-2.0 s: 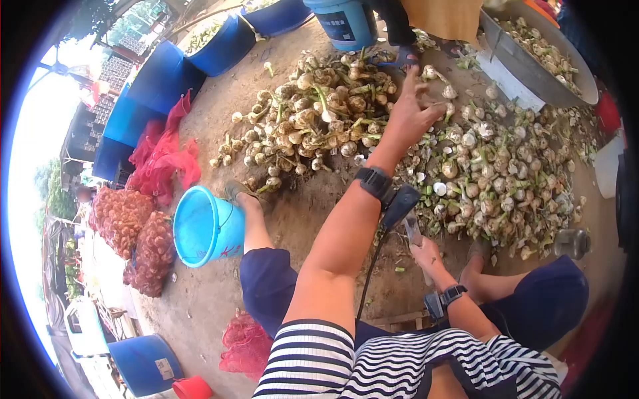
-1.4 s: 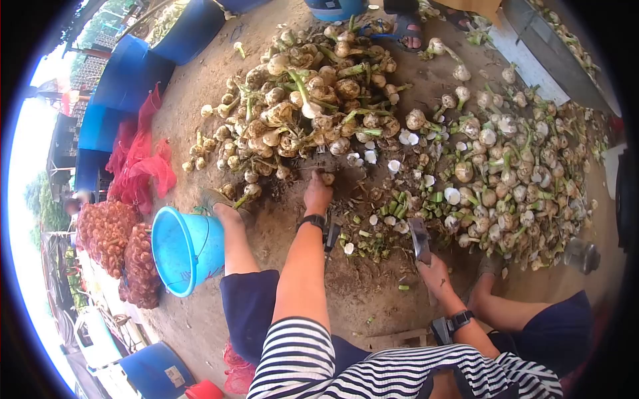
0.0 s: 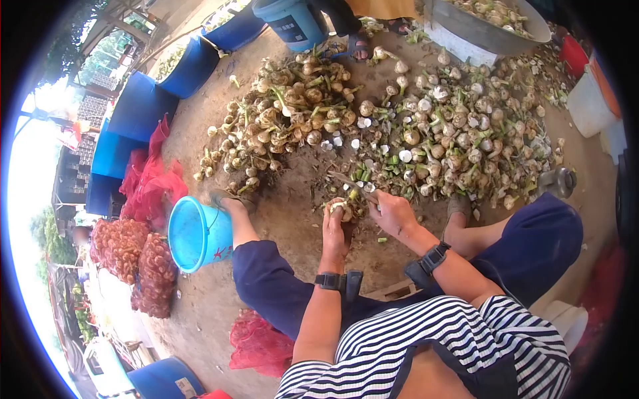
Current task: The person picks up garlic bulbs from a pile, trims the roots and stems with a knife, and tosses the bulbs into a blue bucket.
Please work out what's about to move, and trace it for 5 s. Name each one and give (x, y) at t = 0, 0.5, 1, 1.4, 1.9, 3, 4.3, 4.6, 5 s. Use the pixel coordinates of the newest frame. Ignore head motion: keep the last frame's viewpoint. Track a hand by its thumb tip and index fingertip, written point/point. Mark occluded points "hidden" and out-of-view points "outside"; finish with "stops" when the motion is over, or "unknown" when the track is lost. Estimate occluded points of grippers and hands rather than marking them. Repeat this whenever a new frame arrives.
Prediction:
knife: (357, 188) (378, 196) (383, 197) (359, 182) (387, 199) (377, 196) (370, 200) (371, 196) (341, 192)
garlic bulb: hidden hidden (278, 163) (333, 185) (363, 219) hidden hidden hidden hidden
garlic bulb: (253, 183) (253, 183) (253, 183) (253, 183) (253, 183) (253, 183) (245, 184) (261, 185) (321, 194)
left hand: (339, 207)/(338, 200) (343, 147)/(331, 129) (288, 172)/(285, 167) (340, 183)/(336, 181) (372, 228)/(369, 213) (293, 164)/(283, 150) (254, 182)/(244, 178) (268, 186)/(260, 186) (326, 194)/(328, 189)
right hand: (373, 208)/(376, 202) (380, 214)/(384, 213) (382, 212)/(385, 211) (369, 201)/(371, 195) (396, 210)/(398, 207) (378, 212)/(381, 213) (370, 216)/(373, 215) (370, 213)/(374, 212) (351, 201)/(353, 195)

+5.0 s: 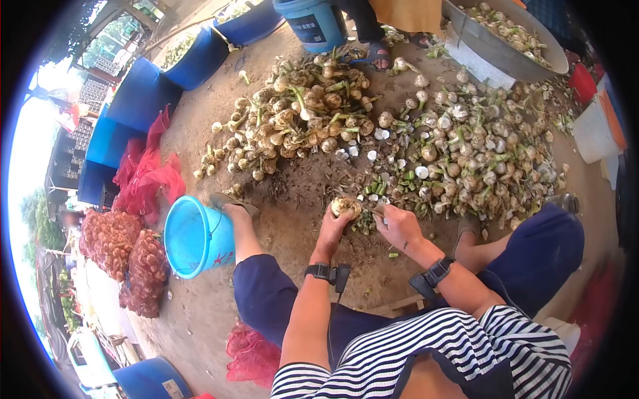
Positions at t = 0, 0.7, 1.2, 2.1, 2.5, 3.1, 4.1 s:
knife: (367, 207) (386, 234) (416, 215) (424, 203) (430, 198) (398, 209) (424, 207)
garlic bulb: (343, 207) (389, 295) (371, 258) hidden hidden hidden hidden
garlic bulb: hidden hidden hidden hidden (319, 127) (397, 205) (412, 172)
left hand: (350, 209)/(350, 203) (403, 297)/(404, 276) (382, 270)/(359, 235) (357, 131)/(347, 112) (323, 136)/(319, 134) (409, 217)/(400, 214) (425, 174)/(404, 157)
right hand: (377, 218)/(380, 212) (409, 241)/(412, 239) (428, 242)/(431, 234) (422, 219)/(422, 219) (427, 214)/(427, 214) (417, 225)/(420, 215) (427, 228)/(430, 229)

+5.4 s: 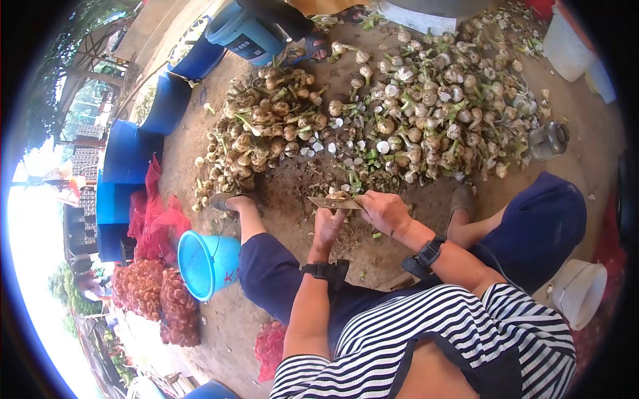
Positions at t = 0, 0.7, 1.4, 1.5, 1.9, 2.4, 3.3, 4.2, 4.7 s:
knife: (336, 202) (351, 165) (382, 179) (383, 179) (386, 175) (335, 203) (351, 173) (388, 175) (382, 177)
garlic bulb: (337, 198) (327, 207) hidden hidden hidden hidden hidden hidden hidden
garlic bulb: (292, 149) (292, 149) (292, 149) (293, 144) (314, 179) (339, 202) (329, 214) hidden hidden
garlic bulb: hidden hidden hidden hidden hidden hidden hidden (324, 155) (189, 219)
left hand: (349, 203)/(345, 201) (336, 209)/(330, 199) (301, 126)/(290, 139) (293, 124)/(284, 141) (318, 167)/(301, 164) (348, 202)/(347, 200) (331, 215)/(321, 205) (337, 163)/(331, 150) (196, 221)/(185, 212)
right hand: (362, 208)/(362, 202) (364, 185)/(367, 179) (383, 196)/(386, 196) (384, 196)/(387, 197) (386, 193)/(389, 192) (362, 207)/(364, 202) (366, 189)/(368, 184) (390, 192)/(391, 192) (385, 195)/(388, 196)

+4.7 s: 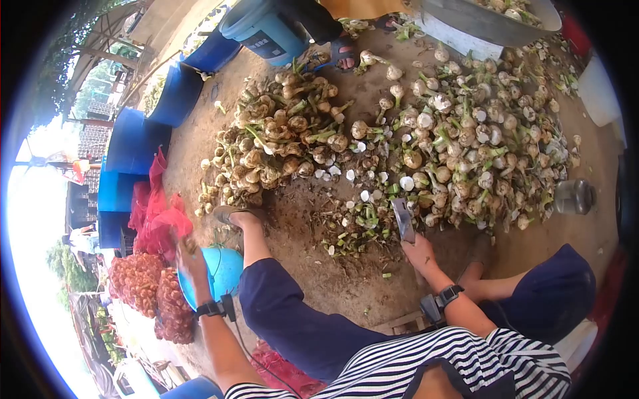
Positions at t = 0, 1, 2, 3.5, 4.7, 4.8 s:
knife: (403, 220) (415, 213) (366, 257) (413, 222) (394, 229) (371, 240)
garlic bulb: hidden (357, 184) (357, 266) (370, 119) hidden hidden
garlic bulb: (359, 130) (359, 130) (359, 130) hidden (375, 225) (372, 236)
left hand: (196, 248)/(184, 237) (357, 196)/(350, 178) (369, 273)/(362, 258) (335, 110)/(373, 107) (384, 228)/(376, 217) (386, 244)/(378, 234)
right hand: (403, 242)/(406, 242) (411, 232)/(414, 232) (393, 262)/(394, 257) (416, 244)/(420, 241) (405, 241)/(407, 236) (398, 252)/(399, 246)

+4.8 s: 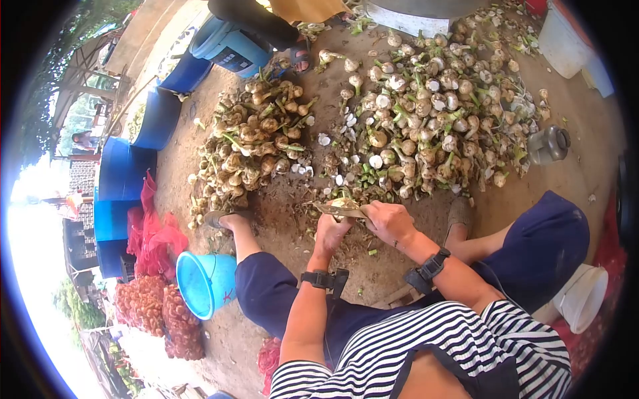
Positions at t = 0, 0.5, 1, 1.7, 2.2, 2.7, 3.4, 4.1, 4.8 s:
knife: (340, 209) (395, 206) (342, 203) (376, 196) (380, 192) (353, 207) (370, 202) (367, 196) (364, 190)
garlic bulb: (340, 206) (355, 263) (326, 239) hidden hidden hidden hidden hidden hidden
garlic bulb: hidden hidden hidden hidden (284, 171) (329, 210) (338, 234) (308, 36) hidden
garlic bulb: hidden hidden hidden hidden hidden hidden hidden (280, 217) (332, 195)
left hand: (355, 212)/(349, 205) (361, 274)/(354, 234) (326, 234)/(323, 223) (308, 144)/(285, 135) (299, 183)/(296, 174) (336, 212)/(331, 201) (354, 253)/(332, 220) (358, 124)/(308, 87) (331, 195)/(328, 189)
right hand: (368, 218)/(368, 211) (395, 220)/(398, 217) (361, 221)/(364, 215) (379, 215)/(382, 213) (380, 210)/(383, 209) (361, 214)/(364, 208) (381, 217)/(384, 213) (373, 227)/(380, 223) (371, 209)/(376, 204)

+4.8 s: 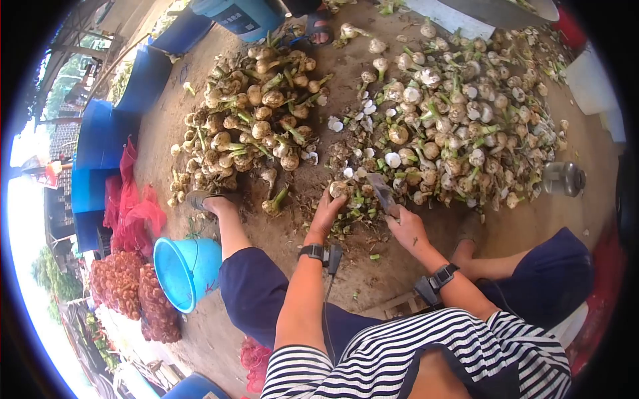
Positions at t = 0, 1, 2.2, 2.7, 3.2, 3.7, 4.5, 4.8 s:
knife: (382, 195) (375, 218) (389, 198) (349, 240) (410, 217) (341, 286) (369, 227) (379, 221)
garlic bulb: (338, 190) (335, 234) hidden hidden hidden hidden hidden hidden
garlic bulb: (271, 207) (271, 207) (281, 179) (352, 234) (389, 316) (343, 277) (339, 273) (346, 268)
left hand: (343, 194)/(338, 184) (344, 245)/(337, 233) (293, 183)/(270, 176) (365, 243)/(359, 233) (395, 333)/(386, 278) (358, 289)/(347, 265) (331, 280)/(329, 254) (332, 265)/(340, 250)
right hand: (388, 218)/(393, 211) (391, 240)/(394, 230) (389, 218)/(393, 214) (378, 248)/(380, 242) (415, 230)/(419, 228) (376, 279)/(371, 271) (388, 249)/(391, 241) (393, 241)/(396, 235)

